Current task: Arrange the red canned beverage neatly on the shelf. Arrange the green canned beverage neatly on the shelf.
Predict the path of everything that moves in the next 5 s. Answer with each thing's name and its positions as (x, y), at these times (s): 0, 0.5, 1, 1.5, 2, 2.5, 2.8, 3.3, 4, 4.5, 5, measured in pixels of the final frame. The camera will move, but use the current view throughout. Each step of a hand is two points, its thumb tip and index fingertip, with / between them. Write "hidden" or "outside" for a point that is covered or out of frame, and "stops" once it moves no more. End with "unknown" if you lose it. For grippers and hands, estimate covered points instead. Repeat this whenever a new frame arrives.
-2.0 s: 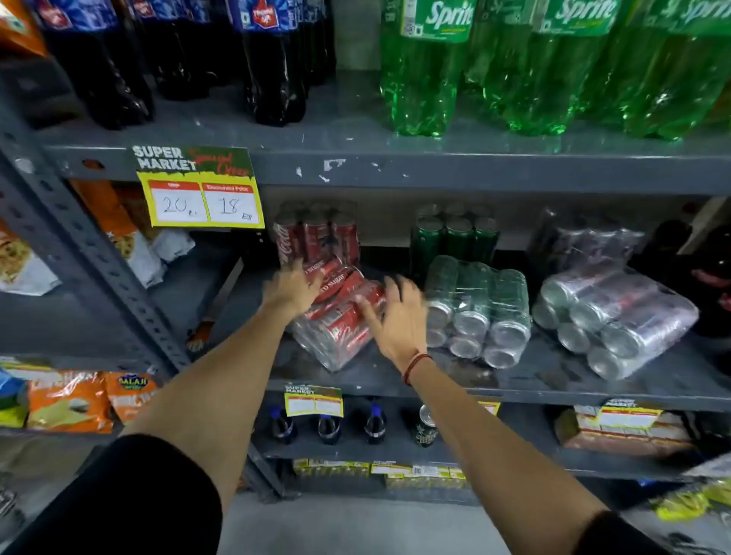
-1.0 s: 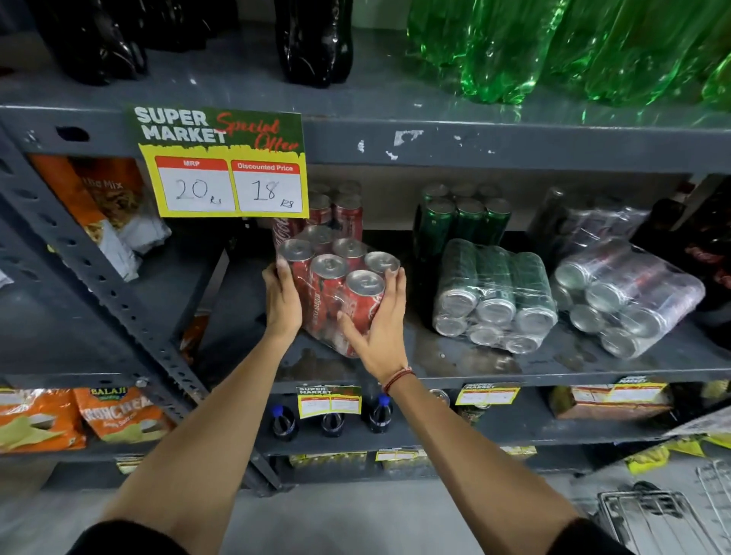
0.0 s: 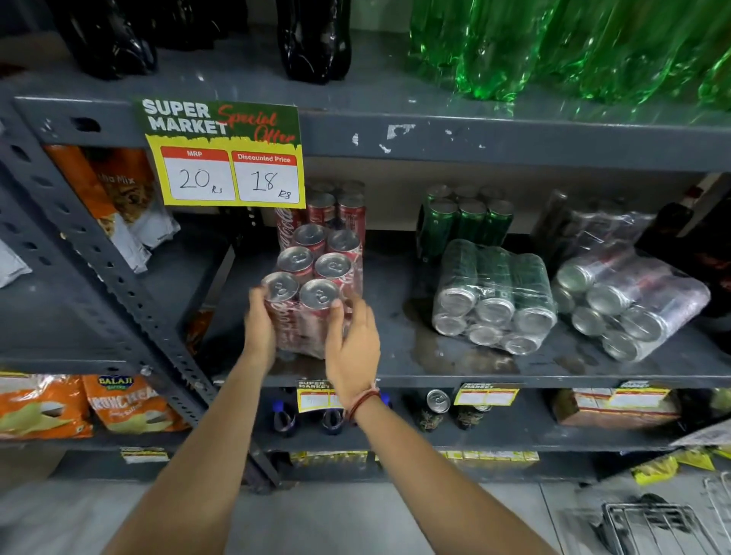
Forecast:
green can six-pack: (493, 296) (493, 296) (493, 296) (493, 296) (491, 295) (485, 291) (482, 298) (490, 298) (485, 296) (473, 284) (481, 285)
left hand: (269, 280)/(289, 292) (318, 282)/(271, 317) (264, 265)/(277, 272) (344, 238)/(303, 223) (482, 270)/(458, 279) (465, 312)/(447, 282) (463, 338)/(441, 301) (514, 324)/(465, 323) (444, 272)/(442, 288) (503, 282)/(444, 322) (463, 266)/(449, 269)
right hand: (336, 302)/(340, 294) (330, 227)/(341, 238) (332, 278)/(354, 281) (513, 234)/(526, 242) (523, 277)/(511, 295) (519, 303)/(541, 268) (513, 336)/(545, 288) (548, 249)/(530, 249) (551, 273)/(544, 283) (514, 244)/(512, 242) (530, 271)/(546, 267)

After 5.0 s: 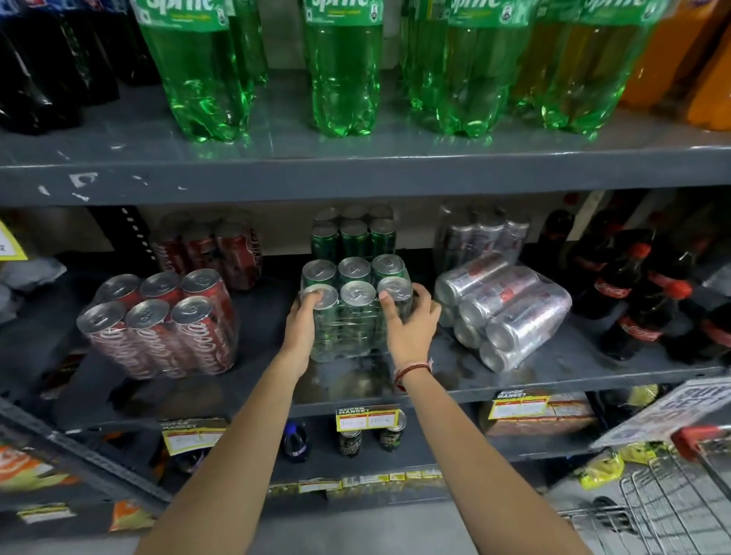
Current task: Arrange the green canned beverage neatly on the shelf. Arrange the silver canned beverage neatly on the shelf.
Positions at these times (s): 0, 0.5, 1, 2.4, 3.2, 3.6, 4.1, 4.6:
left hand: (321, 291)/(321, 293) (450, 244)/(422, 222) (499, 263)/(460, 267) (519, 345)/(484, 319) (524, 354)/(475, 335) (543, 359)/(469, 324) (489, 358)/(461, 323) (486, 369)/(462, 323)
right hand: (381, 291)/(408, 284) (526, 281)/(566, 279) (531, 294)/(552, 323) (565, 267)/(535, 276) (562, 264)/(545, 270) (558, 261)/(546, 268) (544, 319)/(555, 309) (544, 364)/(555, 325)

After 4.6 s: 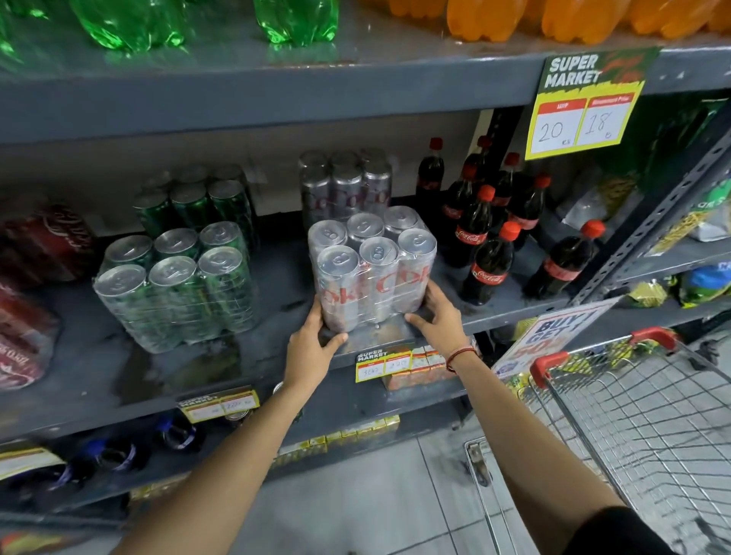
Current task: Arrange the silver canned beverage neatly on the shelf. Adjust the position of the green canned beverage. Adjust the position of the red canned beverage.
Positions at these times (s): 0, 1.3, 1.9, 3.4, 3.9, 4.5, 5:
red Coca-Cola can six-pack: (21, 338) (21, 338) (21, 338) (21, 338) (21, 338) (13, 334) outside
green can six-pack: (177, 286) (177, 286) (180, 288) (199, 322) stops
silver Diet Coke can six-pack: (371, 270) (392, 284) stops
left hand: (345, 334)/(318, 289) (255, 337)/(238, 318) (175, 346)/(139, 309) (120, 391)/(101, 359) outside outside outside
right hand: (408, 319)/(418, 278) (332, 347)/(344, 330) (228, 342)/(262, 288) (212, 387)/(249, 367) outside/(68, 331) (6, 409)/(33, 353) (14, 435)/(50, 371)

